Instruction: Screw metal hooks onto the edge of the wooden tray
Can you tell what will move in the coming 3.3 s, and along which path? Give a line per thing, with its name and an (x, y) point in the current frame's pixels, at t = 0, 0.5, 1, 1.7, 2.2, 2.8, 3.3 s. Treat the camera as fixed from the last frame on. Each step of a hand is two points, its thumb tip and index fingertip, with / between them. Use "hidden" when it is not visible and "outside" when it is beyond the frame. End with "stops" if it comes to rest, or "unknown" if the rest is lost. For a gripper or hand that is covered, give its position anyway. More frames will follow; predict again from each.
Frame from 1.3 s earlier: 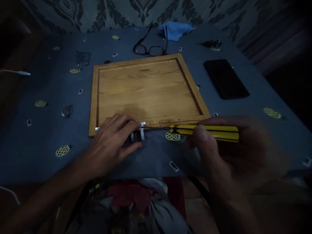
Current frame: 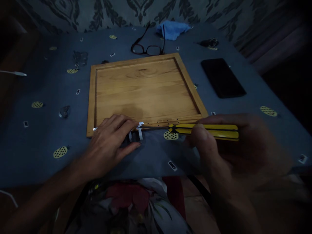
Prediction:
yellow and black screwdriver: (190, 129) (180, 124) (162, 119) (152, 114) (147, 106) (154, 109) (145, 111)
right hand: (188, 126)/(193, 123) (178, 118)/(184, 120) (158, 109)/(160, 112) (154, 110)/(142, 101) (148, 103)/(142, 84) (151, 111)/(152, 100) (140, 117)/(139, 102)

